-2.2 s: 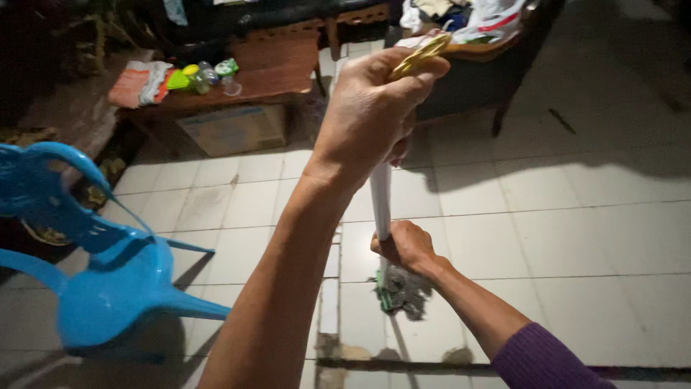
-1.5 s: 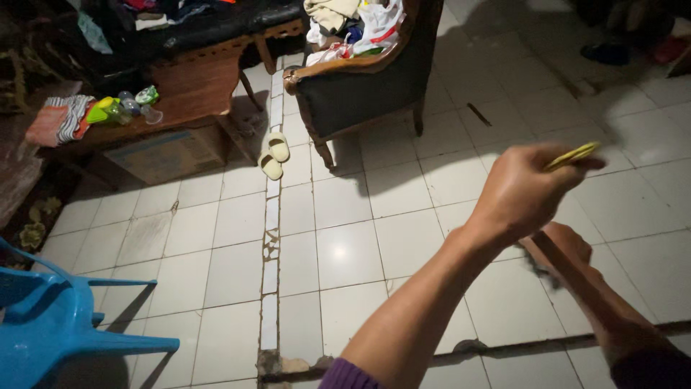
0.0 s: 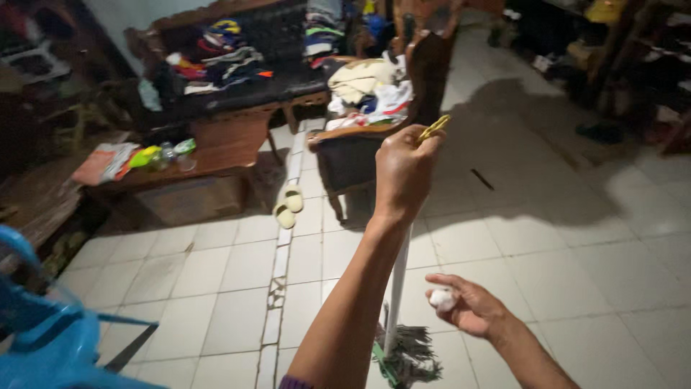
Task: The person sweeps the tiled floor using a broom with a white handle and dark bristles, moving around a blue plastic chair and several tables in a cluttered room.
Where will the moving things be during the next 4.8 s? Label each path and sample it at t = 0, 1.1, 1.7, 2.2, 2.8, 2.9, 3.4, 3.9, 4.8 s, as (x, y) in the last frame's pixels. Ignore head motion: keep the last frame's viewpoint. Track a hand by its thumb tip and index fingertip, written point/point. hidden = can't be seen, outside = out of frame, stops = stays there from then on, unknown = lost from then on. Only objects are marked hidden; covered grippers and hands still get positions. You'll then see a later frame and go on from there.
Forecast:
white-handled string mop (broom): (398, 276) (494, 94) outside outside outside outside outside outside outside
crumpled white tissue: (442, 299) (527, 144) (541, 40) (511, 14) outside outside outside outside hidden
left hand: (437, 135)/(437, 138) outside outside outside outside outside outside outside outside
right hand: (437, 278)/(430, 279) (531, 136)/(520, 138) (542, 36)/(540, 38) (514, 12)/(507, 10) outside outside outside outside (428, 0)/(423, 6)

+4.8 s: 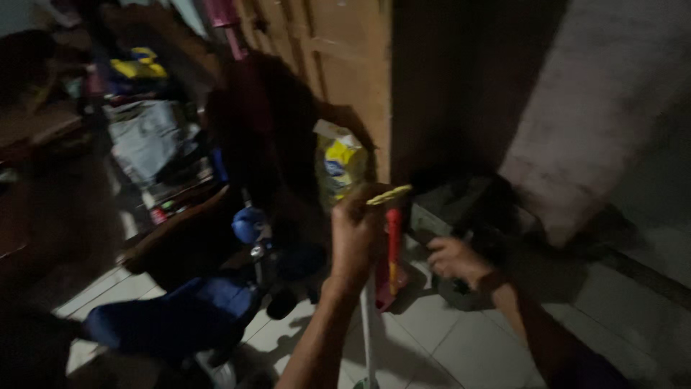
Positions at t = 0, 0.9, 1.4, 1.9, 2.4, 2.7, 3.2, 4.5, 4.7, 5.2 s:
white-handled string mop (broom): (367, 308) hidden hidden hidden hidden outside outside outside outside outside
right hand: (434, 256)/(432, 247) outside unknown

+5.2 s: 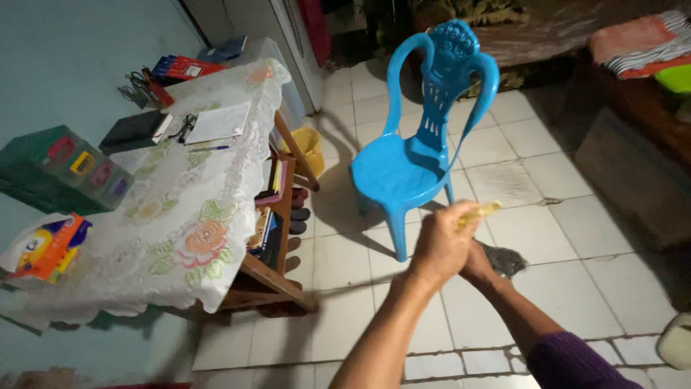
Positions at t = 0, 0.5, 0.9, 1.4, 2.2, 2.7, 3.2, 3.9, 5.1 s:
white-handled string mop (broom): (466, 246) (326, 229) (322, 223) (332, 204) (452, 196) (499, 182) (553, 203) (362, 229) (653, 194)
left hand: (478, 216)/(479, 207) (330, 141)/(333, 143) (316, 181)/(319, 174) (326, 118)/(336, 126) (502, 165)/(507, 162) (539, 103)/(544, 104) (564, 148)/(568, 151) (419, 145)/(418, 155) outside
right hand: (440, 246)/(440, 236) (324, 243)/(326, 242) (297, 222)/(297, 217) (336, 225)/(338, 220) (433, 191)/(438, 185) (486, 205)/(491, 199) (527, 226)/(529, 224) (347, 250)/(347, 245) (614, 214)/(613, 212)

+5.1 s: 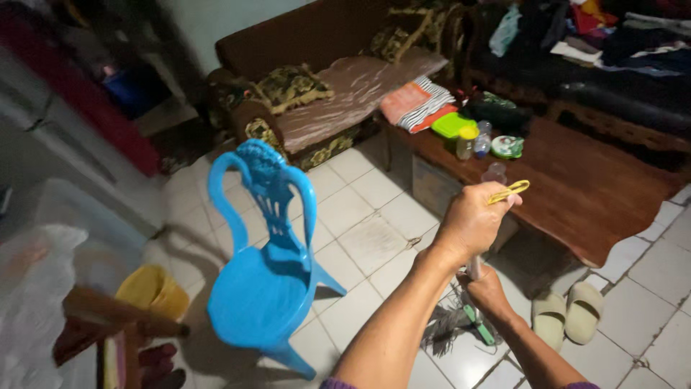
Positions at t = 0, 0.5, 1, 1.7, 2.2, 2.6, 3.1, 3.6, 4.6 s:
white-handled string mop (broom): (475, 268) (476, 201) (503, 173) (544, 176) (443, 178) (367, 168) (340, 147) (382, 105) (305, 147)
left hand: (511, 200)/(516, 199) (512, 115)/(518, 123) (548, 77)/(551, 88) (617, 88)/(613, 99) (461, 110)/(461, 120) (353, 106)/(349, 122) (317, 95)/(311, 107) (359, 56)/(355, 67) (290, 106)/(288, 115)
right hand: (459, 275)/(458, 272) (468, 226)/(463, 225) (498, 209)/(492, 201) (538, 217)/(537, 215) (471, 222)/(472, 225) (390, 210)/(386, 212) (359, 184)/(365, 186) (405, 142)/(398, 144) (324, 177)/(326, 186)

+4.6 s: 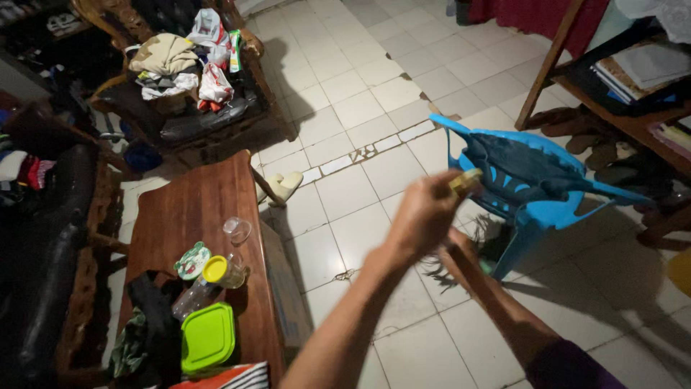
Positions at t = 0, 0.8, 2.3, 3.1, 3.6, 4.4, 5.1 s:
white-handled string mop (broom): (453, 232) (476, 270) outside (604, 358) outside outside outside
left hand: (466, 189)/(472, 190) (558, 169)/(562, 185) (482, 358)/(486, 369) outside outside outside outside
right hand: (431, 234)/(429, 219) (453, 281)/(443, 273) (390, 385)/(384, 359) (555, 322)/(562, 314) outside (669, 223)/(665, 220) outside

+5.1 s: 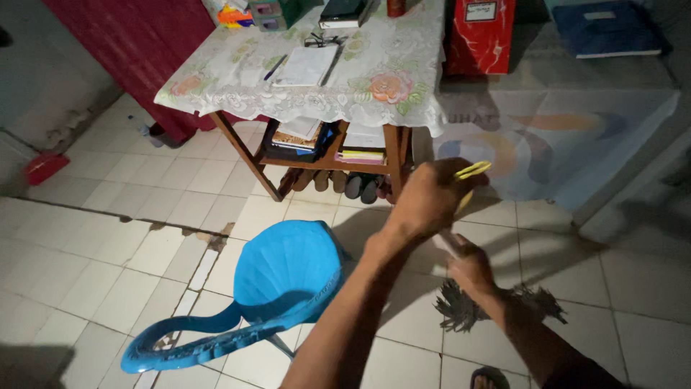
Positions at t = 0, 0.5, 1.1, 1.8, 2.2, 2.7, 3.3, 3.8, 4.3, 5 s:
white-handled string mop (broom): (452, 245) (416, 226) (537, 198) (641, 210) (633, 250) (453, 259) (533, 311) (670, 365) (461, 237) (320, 165)
left hand: (479, 183)/(484, 177) (445, 177)/(457, 166) (607, 126)/(613, 119) outside outside (536, 194)/(525, 188) outside outside (518, 164)/(519, 159) (326, 78)/(323, 89)
right hand: (446, 253)/(446, 236) (372, 214)/(370, 200) (505, 208)/(510, 208) (606, 229)/(619, 220) (608, 268)/(617, 253) (430, 260)/(436, 251) (484, 301)/(485, 284) (629, 363)/(631, 342) (447, 246)/(444, 233) (303, 178)/(303, 173)

